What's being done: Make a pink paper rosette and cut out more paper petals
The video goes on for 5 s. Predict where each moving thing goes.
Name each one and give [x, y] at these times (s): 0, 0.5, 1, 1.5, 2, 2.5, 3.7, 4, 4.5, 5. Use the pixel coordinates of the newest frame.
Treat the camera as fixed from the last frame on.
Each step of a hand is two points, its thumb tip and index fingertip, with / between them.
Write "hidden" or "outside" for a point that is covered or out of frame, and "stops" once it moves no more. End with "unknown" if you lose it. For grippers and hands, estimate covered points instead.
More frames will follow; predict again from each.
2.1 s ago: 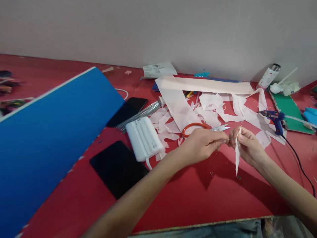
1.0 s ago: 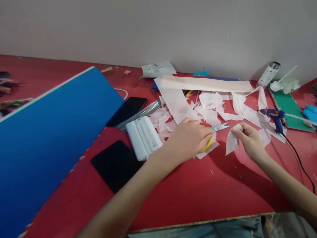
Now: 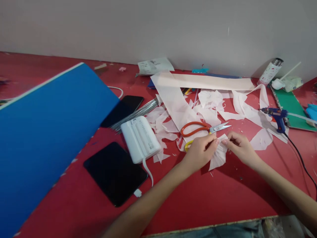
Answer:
pleated pink paper petal: [219, 152] [219, 161] [222, 155] [219, 158] [220, 159] [224, 150] [221, 166] [221, 167] [223, 161] [220, 155]
left hand: [217, 140]/[210, 150] [218, 156]/[213, 163] [218, 156]/[213, 165] [218, 148]/[214, 156] [217, 150]/[211, 161] [219, 149]/[216, 149] [221, 153]/[212, 166] [222, 153]/[215, 164] [223, 153]/[216, 166] [223, 153]/[207, 160]
right hand: [222, 141]/[229, 147] [219, 157]/[224, 164] [220, 157]/[222, 166] [220, 153]/[226, 162] [220, 152]/[232, 161] [225, 148]/[230, 159] [222, 156]/[234, 165] [223, 156]/[235, 167] [228, 152]/[235, 166] [219, 156]/[224, 163]

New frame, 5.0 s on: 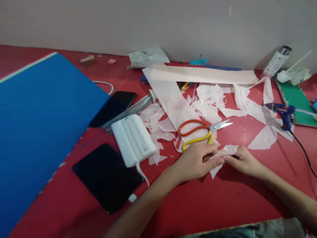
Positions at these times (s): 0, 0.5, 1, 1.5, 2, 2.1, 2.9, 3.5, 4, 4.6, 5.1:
pleated pink paper petal: [221, 157] [225, 160] [231, 165] [231, 165] [231, 163] [231, 164] [229, 153] [227, 158] [229, 157] [227, 160] [230, 162]
left hand: [225, 157]/[207, 164] [223, 163]/[212, 169] [220, 161]/[213, 171] [225, 163]/[216, 168] [221, 161]/[215, 171] [221, 161]/[217, 172] [219, 155]/[212, 168] [221, 158]/[212, 168] [222, 156]/[210, 166] [223, 162]/[211, 166] [222, 165]/[213, 173]
right hand: [220, 159]/[226, 165] [218, 166]/[223, 172] [221, 169]/[230, 173] [226, 171]/[233, 176] [224, 166]/[225, 173] [224, 166]/[228, 173] [224, 153]/[232, 167] [221, 158]/[223, 170] [223, 157]/[230, 170] [223, 159]/[231, 172] [221, 163]/[227, 179]

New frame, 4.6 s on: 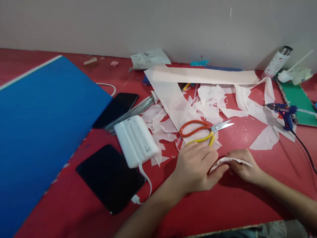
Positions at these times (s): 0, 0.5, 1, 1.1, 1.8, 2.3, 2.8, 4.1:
pleated pink paper petal: [229, 160] [232, 162] [223, 156] [222, 158] [200, 131] [204, 135] [197, 128] [229, 149]
pleated pink paper petal: [211, 95] [211, 95] [211, 95] [211, 95] [211, 95] [208, 97] [220, 110] [244, 152]
left hand: [226, 162]/[214, 167] [224, 165]/[215, 174] [217, 150]/[213, 157] [217, 150]/[213, 156] [192, 127]/[191, 135] [197, 132]/[197, 136] [189, 127]/[189, 136] [224, 140]/[221, 147]
right hand: [225, 160]/[233, 172] [223, 164]/[229, 179] [223, 159]/[233, 171] [223, 160]/[236, 171] [218, 103]/[218, 93] [217, 95]/[213, 96] [236, 111]/[229, 112] [270, 140]/[264, 138]

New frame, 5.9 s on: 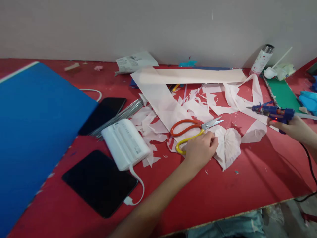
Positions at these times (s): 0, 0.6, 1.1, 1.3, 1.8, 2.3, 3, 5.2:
blue hot glue gun: [275, 113] [249, 138] [248, 138] [249, 139] [249, 142] [248, 139] [247, 139] [254, 140]
right hand: [268, 122]/[269, 123] [246, 147]/[251, 147] [246, 145]/[256, 147] [247, 147]/[257, 148] [247, 152]/[256, 152] [246, 147]/[252, 148] [244, 146]/[256, 149] [250, 148]/[258, 149]

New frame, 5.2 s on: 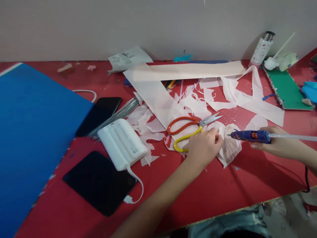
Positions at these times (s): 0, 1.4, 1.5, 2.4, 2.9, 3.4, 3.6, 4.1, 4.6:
blue hot glue gun: [253, 136] [260, 133] [260, 133] [260, 135] [248, 140] [249, 140] [250, 140] [250, 142] [249, 140]
right hand: [249, 144]/[257, 145] [256, 140]/[256, 142] [256, 140]/[256, 142] [256, 142]/[261, 146] [245, 147]/[254, 149] [245, 147]/[258, 150] [246, 147]/[258, 151] [246, 150]/[259, 152] [246, 148]/[261, 150]

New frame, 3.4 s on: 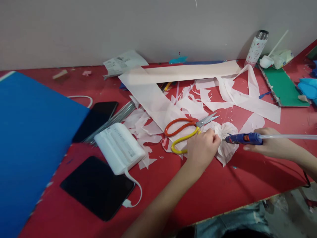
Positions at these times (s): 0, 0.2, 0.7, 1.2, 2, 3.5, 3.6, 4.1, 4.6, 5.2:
right hand: [242, 146]/[255, 149] [243, 146]/[255, 149] [243, 148]/[256, 150] [243, 147]/[258, 149] [242, 149]/[259, 149] [242, 140]/[255, 141] [241, 140]/[255, 141] [241, 143]/[253, 142] [243, 152]/[254, 147] [243, 154]/[256, 148]

